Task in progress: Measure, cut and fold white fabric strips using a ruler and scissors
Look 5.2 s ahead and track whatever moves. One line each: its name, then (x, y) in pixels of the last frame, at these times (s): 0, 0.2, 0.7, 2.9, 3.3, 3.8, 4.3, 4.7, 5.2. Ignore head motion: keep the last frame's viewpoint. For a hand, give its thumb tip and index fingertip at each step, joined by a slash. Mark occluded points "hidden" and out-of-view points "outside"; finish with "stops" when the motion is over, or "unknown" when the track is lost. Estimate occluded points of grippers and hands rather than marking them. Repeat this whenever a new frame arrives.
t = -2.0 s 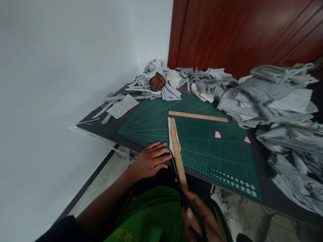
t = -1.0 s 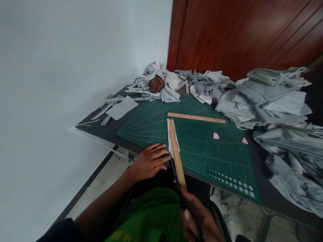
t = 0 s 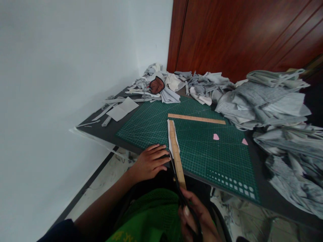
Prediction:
wide wooden ruler: (178, 161) (178, 161) (178, 161) (178, 161) (173, 157) (182, 158) (200, 168) (202, 164) (202, 164)
white fabric strip: (171, 141) (171, 140) (170, 140) (170, 140) (173, 138) (173, 141) (178, 141) (189, 152) (188, 153)
black tailor's scissors: (178, 188) (178, 187) (178, 186) (231, 157) (235, 159) stops
left hand: (167, 169)/(170, 160) (168, 169)/(170, 160) (171, 162)/(169, 159) (121, 158)/(120, 148) (164, 158)/(174, 145) (171, 161)/(178, 140) (194, 169)/(191, 146) (194, 172)/(190, 154) (194, 175)/(186, 152)
right hand: (184, 206)/(176, 193) (184, 206)/(175, 192) (182, 205)/(177, 191) (234, 175)/(225, 165) (186, 191)/(174, 173) (190, 191)/(187, 173) (218, 210)/(212, 190) (225, 211)/(216, 190) (227, 204)/(218, 184)

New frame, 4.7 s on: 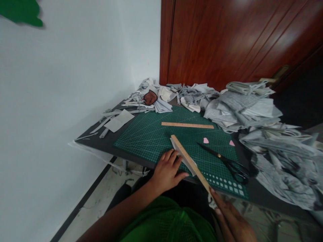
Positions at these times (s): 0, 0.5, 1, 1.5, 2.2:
wide wooden ruler: (193, 166) (193, 166) (190, 159) stops
left hand: (188, 175)/(184, 159) (189, 179)/(180, 157) (192, 180)/(182, 165) (177, 154)/(182, 153) (178, 157)/(182, 154)
right hand: (219, 211)/(209, 191) (220, 205)/(209, 185) (229, 182)/(206, 170) (195, 159)/(188, 160) (198, 164)/(191, 163)

